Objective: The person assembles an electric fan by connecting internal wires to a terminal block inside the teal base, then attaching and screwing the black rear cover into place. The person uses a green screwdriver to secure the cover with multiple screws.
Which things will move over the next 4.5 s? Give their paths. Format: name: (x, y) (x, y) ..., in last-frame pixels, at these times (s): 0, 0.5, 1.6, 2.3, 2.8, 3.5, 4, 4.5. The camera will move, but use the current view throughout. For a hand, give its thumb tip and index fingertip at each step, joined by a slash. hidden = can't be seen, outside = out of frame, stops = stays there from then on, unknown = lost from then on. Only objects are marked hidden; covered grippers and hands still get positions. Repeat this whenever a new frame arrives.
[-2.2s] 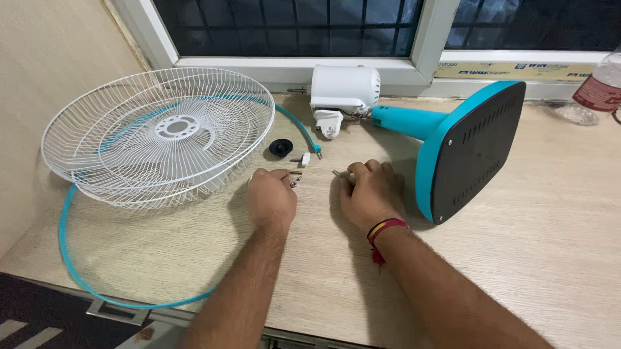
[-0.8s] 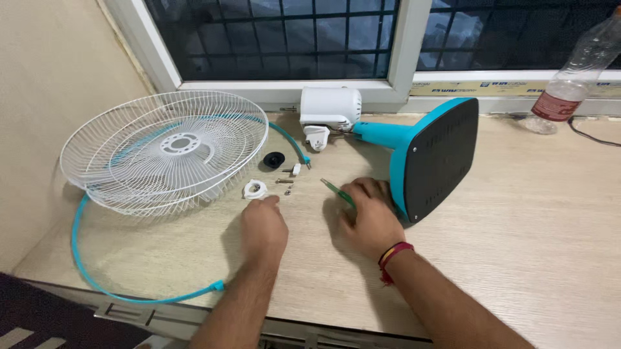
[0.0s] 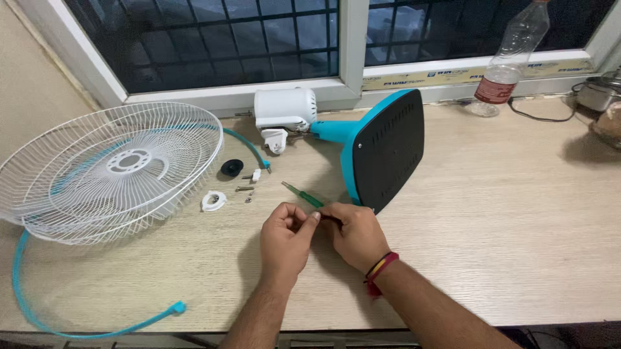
teal fan base with black cover: (383, 151) (384, 152) (327, 162) (331, 163) (331, 162) (335, 161) stops
left hand: (316, 215)/(307, 224) (363, 204)/(340, 192) (305, 192)/(276, 178) (306, 196)/(280, 179) (305, 196)/(283, 179) (306, 196)/(283, 178) (307, 195)/(288, 177) (304, 196)/(290, 178)
right hand: (326, 219)/(320, 213) (399, 215)/(393, 214) (391, 205)/(385, 202) (391, 199)/(390, 196) (392, 200)/(391, 198) (390, 199)/(391, 195) (387, 198)/(394, 195) (387, 196)/(395, 188)

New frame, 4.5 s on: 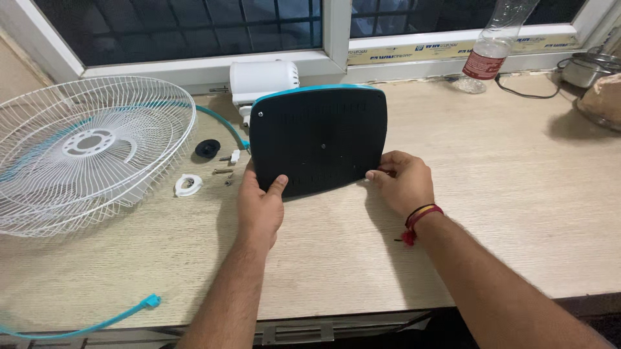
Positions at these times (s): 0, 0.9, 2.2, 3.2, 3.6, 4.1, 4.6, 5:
teal fan base with black cover: (318, 142) (317, 142) (317, 142) (323, 139) (318, 132) (322, 120) stops
green screwdriver: hidden hidden (285, 179) (388, 141) (373, 153) (386, 155) (393, 198) (392, 199)
small silver screw: (368, 176) (372, 172) hidden (379, 170) (362, 183) stops
left hand: (283, 177)/(267, 158) (256, 200)/(253, 176) (259, 194)/(261, 190) (296, 184)/(261, 161) (305, 177)/(284, 158) (341, 176)/(322, 162) (343, 176)/(313, 165) (344, 177)/(322, 167)
right hand: (369, 175)/(377, 167) (378, 177)/(384, 156) (379, 170)/(379, 178) (399, 150)/(386, 161) (381, 159)/(373, 176) (391, 170)/(380, 168) (385, 201)/(387, 196) (384, 200)/(385, 195)

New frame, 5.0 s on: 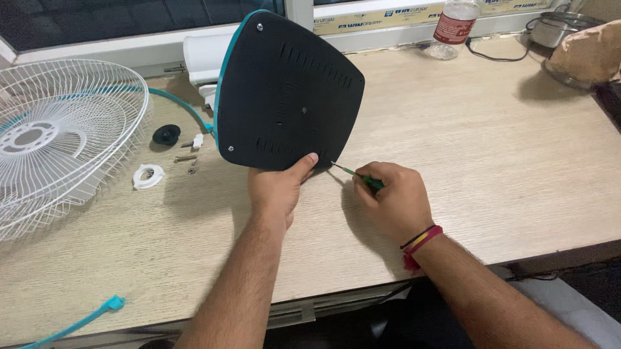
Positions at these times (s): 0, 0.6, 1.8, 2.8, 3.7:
green screwdriver: (363, 178) (353, 172) (362, 171) (365, 176) (347, 172)

